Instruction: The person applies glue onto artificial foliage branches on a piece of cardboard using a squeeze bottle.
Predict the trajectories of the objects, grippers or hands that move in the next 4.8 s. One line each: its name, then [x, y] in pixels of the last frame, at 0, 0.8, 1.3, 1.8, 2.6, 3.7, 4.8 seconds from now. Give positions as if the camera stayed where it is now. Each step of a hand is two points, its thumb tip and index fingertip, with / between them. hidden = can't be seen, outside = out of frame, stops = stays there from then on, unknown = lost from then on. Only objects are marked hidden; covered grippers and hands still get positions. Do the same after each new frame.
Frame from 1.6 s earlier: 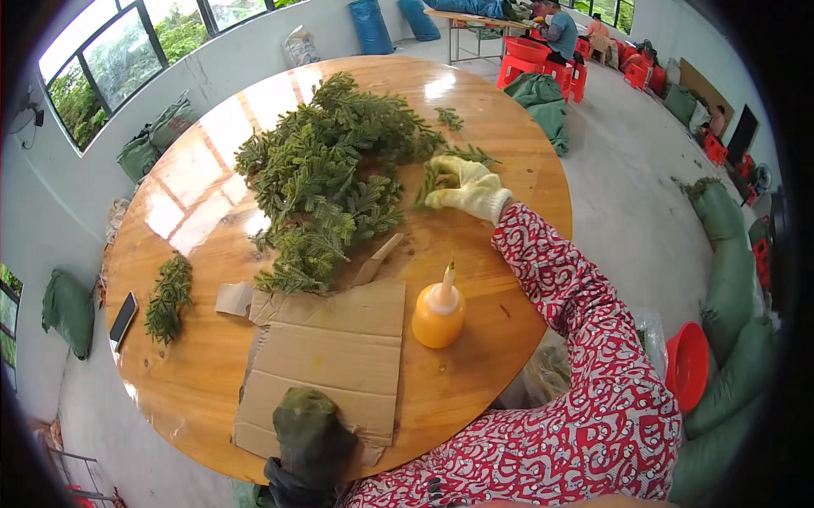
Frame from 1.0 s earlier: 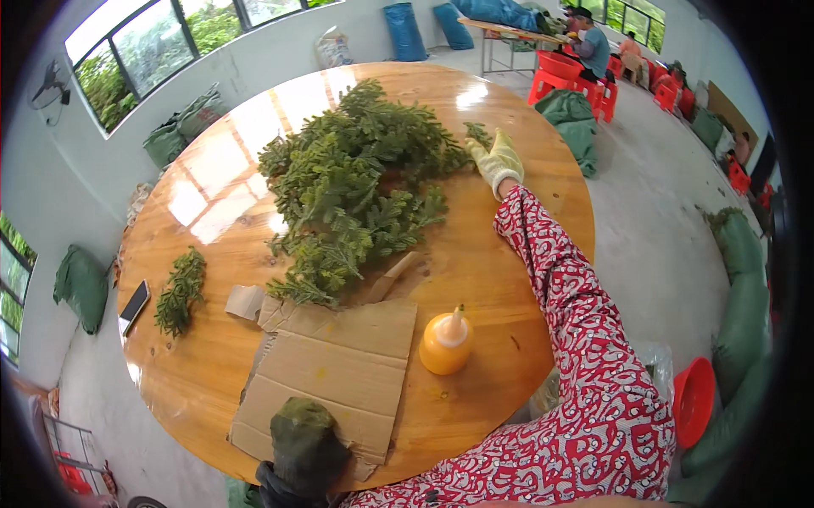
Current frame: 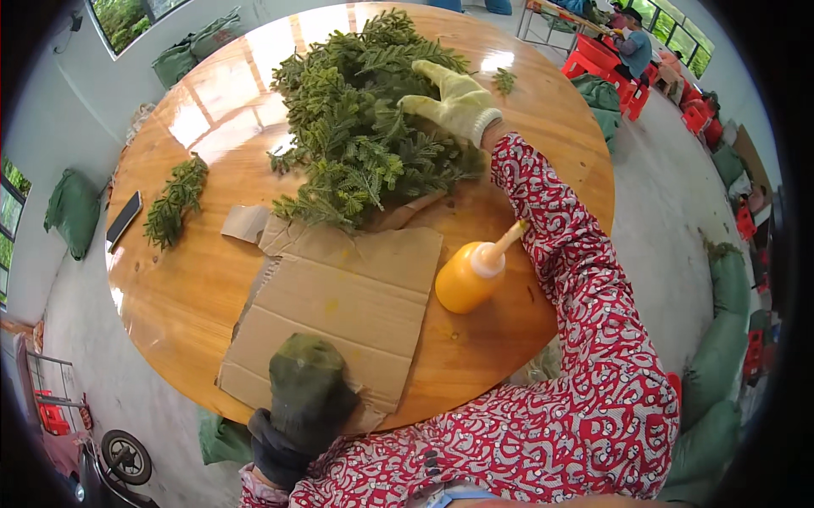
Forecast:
yellow glue squeeze bottle: [471, 276] [471, 276] [471, 277] [546, 256] [541, 229] [498, 211] [440, 202]
green artificial fir sprig: hidden hidden hidden hidden hidden [341, 277] [366, 308]
left hand: [345, 393]/[342, 365] [353, 359]/[363, 311] [485, 219]/[495, 205] [539, 224]/[560, 206] [308, 217]/[317, 200] [305, 310]/[312, 305] [340, 349]/[347, 328]
right hand: [404, 103]/[418, 65] [509, 64]/[486, 75] [581, 168]/[548, 169] [571, 273]/[476, 277] [584, 219]/[517, 203] [550, 198]/[475, 176] [463, 179]/[427, 178]

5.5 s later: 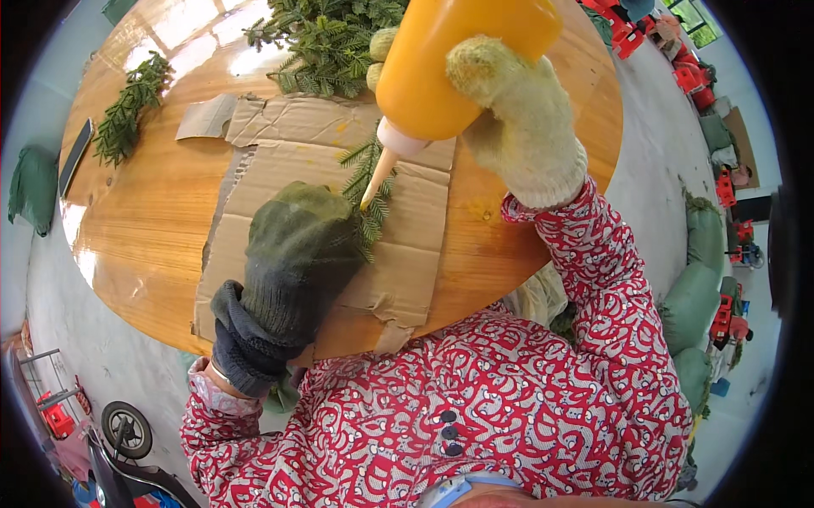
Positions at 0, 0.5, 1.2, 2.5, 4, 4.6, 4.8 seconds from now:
yellow glue squeeze bottle: [445, 61] [461, 69] [463, 73] [483, 48] [503, 46] [507, 35] [510, 35]
green artificial fir sprig: [369, 197] [381, 205] [382, 197] [382, 201] stops
left hand: [346, 255]/[349, 223] [356, 263]/[361, 232] [353, 260]/[358, 225] [349, 260]/[354, 227] [356, 260]/[365, 230] [363, 264]/[372, 228] [365, 261]/[371, 233]
right hand: [440, 93]/[434, 40] [474, 101]/[471, 56] [453, 108]/[456, 20] [465, 74]/[458, 30] [548, 35]/[520, 5] [543, 24]/outside [545, 19]/outside

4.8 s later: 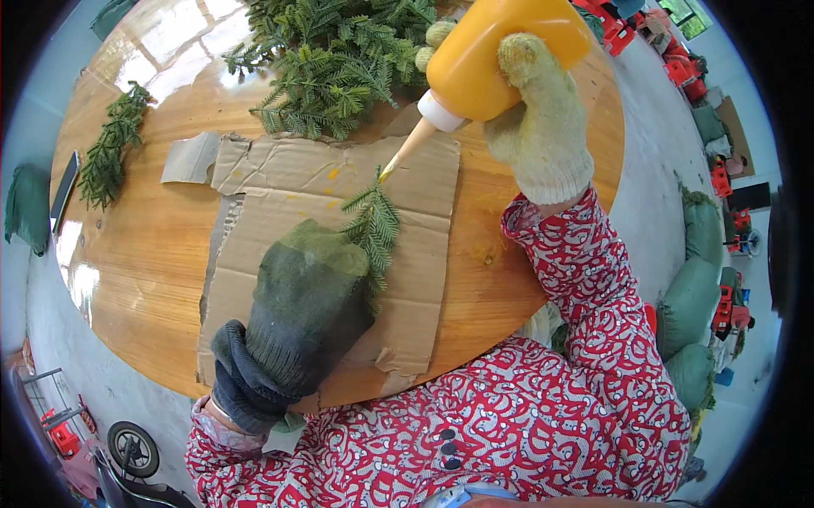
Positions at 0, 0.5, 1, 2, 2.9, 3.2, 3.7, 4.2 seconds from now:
yellow glue squeeze bottle: [486, 61] [478, 69] [480, 63] [479, 46] [471, 41] [473, 41] [474, 38] [480, 33]
green artificial fir sprig: [374, 232] [374, 232] [373, 232] [361, 219] [160, 234] [153, 257] stops
left hand: [355, 293]/[359, 266] [352, 295]/[358, 267] [353, 292]/[355, 272] [339, 289]/[354, 254] [138, 270]/[131, 249] [113, 251]/[101, 222] [264, 108]/[292, 67] [314, 113]/[326, 102]
right hand: [521, 42]/[475, 10] [487, 54]/[473, 30] [493, 49]/[479, 25] [508, 24]/[469, 20] [504, 17]/[450, 20] [506, 17]/[455, 17] [508, 13]/[452, 15] [516, 11]/[459, 8]

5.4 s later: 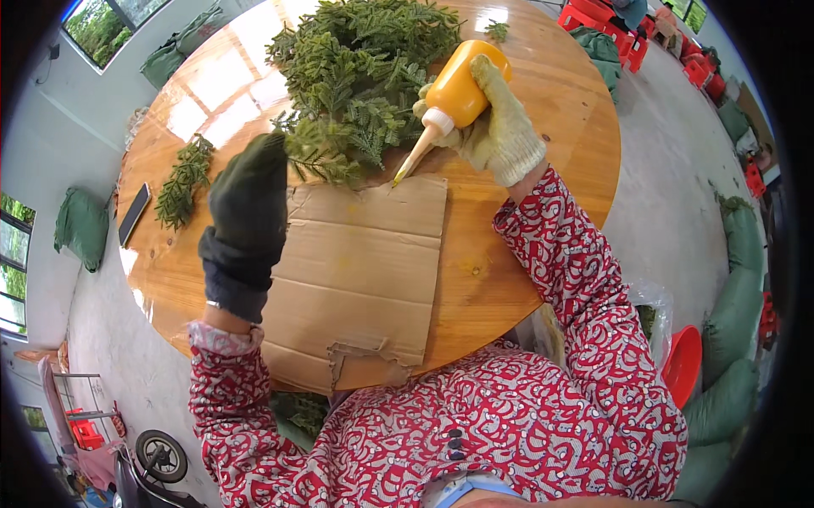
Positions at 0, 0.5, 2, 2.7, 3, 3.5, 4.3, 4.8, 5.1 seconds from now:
yellow glue squeeze bottle: [463, 88] [445, 102] [438, 139] [443, 136] [445, 134] [441, 133] [450, 121] stops
green artificial fir sprig: [315, 152] [374, 257] [397, 260] stops
left hand: [280, 161]/[281, 138] [342, 325]/[357, 298] [379, 317]/[388, 297] [381, 319]/[390, 296] [382, 316]/[388, 300] [382, 316]/[386, 302] [381, 323]/[390, 301] [384, 321]/[384, 309] [382, 321]/[385, 309]
right hand: [486, 61]/[445, 70] [463, 75]/[432, 83] [447, 120]/[420, 107] unknown

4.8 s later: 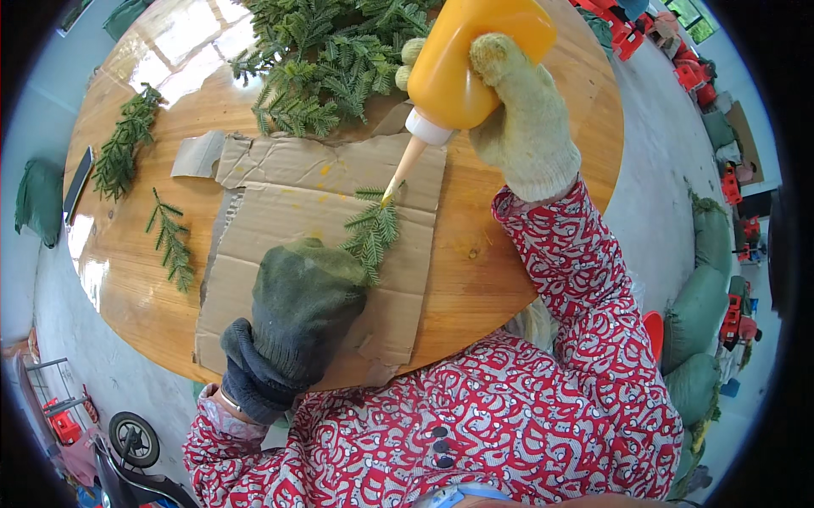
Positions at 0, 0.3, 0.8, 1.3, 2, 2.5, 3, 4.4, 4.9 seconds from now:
yellow glue squeeze bottle: [462, 66] [458, 69] [460, 65] [464, 61] [465, 56] [454, 45] [450, 46] [454, 43] [452, 39]
green artificial fir sprig: [373, 234] [373, 234] [373, 232] [376, 231] [375, 229] [362, 224] [174, 237] hidden [179, 248]
left hand: [353, 305]/[354, 291] [352, 304]/[355, 292] [353, 304]/[355, 292] [348, 308]/[357, 289] [344, 305]/[358, 281] [331, 288]/[339, 263] [180, 277]/[175, 266] [289, 141]/[292, 142] [282, 118]/[288, 110]
right hand: [468, 49]/[452, 27] [465, 49]/[444, 30] [477, 39]/[442, 27] [469, 41]/[444, 30] [466, 42]/[454, 23] [475, 22]/[439, 22] [468, 21]/[434, 24] [478, 16]/[431, 23] [480, 14]/[429, 19]

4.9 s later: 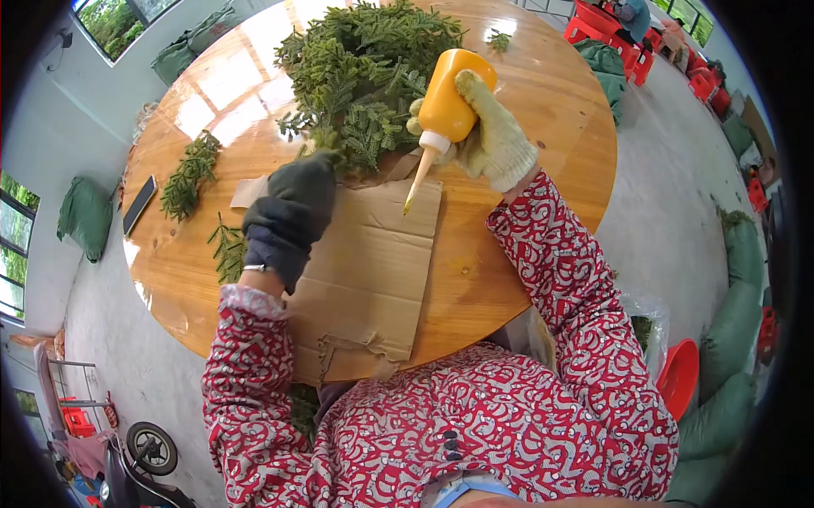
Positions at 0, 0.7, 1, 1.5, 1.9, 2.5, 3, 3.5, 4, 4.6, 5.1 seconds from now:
yellow glue squeeze bottle: [453, 98] [430, 124] [428, 128] [431, 132] [410, 137] [407, 138] [413, 129] [423, 122] [431, 115] [437, 108] [445, 102]
green artificial fir sprig: [326, 144] [371, 245] [368, 257] [377, 249] [378, 250] [381, 249] [383, 249] [381, 249] [383, 250] stops
left hand: [326, 168]/[331, 162] [340, 302]/[362, 278] [336, 312]/[352, 287] [369, 299]/[366, 282] [371, 302]/[368, 279] stops
right hand: [469, 74]/[435, 82] [443, 99]/[411, 102] [441, 106]/[413, 112] [442, 110]/[409, 111] [417, 110]/[394, 101] [411, 115]/[384, 110] [419, 103]/[394, 95] [430, 99]/[404, 92] [435, 94]/[414, 87] [441, 93]/[420, 85] [442, 94]/[434, 79]

